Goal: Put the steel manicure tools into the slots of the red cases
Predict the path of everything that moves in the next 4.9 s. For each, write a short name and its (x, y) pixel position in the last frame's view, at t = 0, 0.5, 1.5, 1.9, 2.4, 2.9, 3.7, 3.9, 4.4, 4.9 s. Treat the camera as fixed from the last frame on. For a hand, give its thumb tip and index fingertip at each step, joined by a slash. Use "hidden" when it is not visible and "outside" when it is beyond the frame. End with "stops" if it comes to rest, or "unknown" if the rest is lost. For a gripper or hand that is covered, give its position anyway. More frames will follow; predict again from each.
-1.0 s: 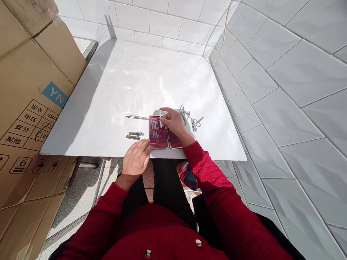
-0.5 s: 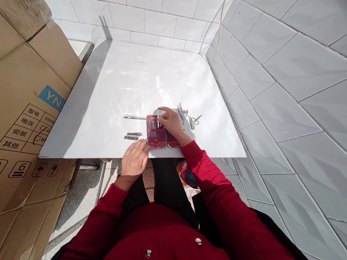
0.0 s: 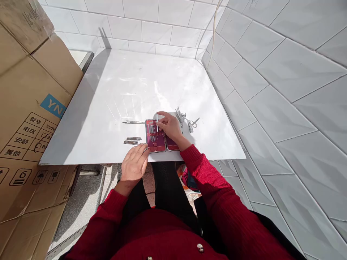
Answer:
flat steel manicure tool: (136, 122) (136, 122) (136, 122) (136, 122) (134, 122) (158, 120) (160, 120) (159, 121) (160, 122) (158, 124)
right hand: (158, 123)/(155, 115) (157, 124)/(155, 116) (156, 124)/(152, 125) (139, 120)/(139, 124) (140, 121)/(137, 123) (156, 122)/(155, 113) (158, 124)/(161, 124) (157, 123)/(161, 123) (158, 125)/(158, 111) (158, 123)/(155, 115)

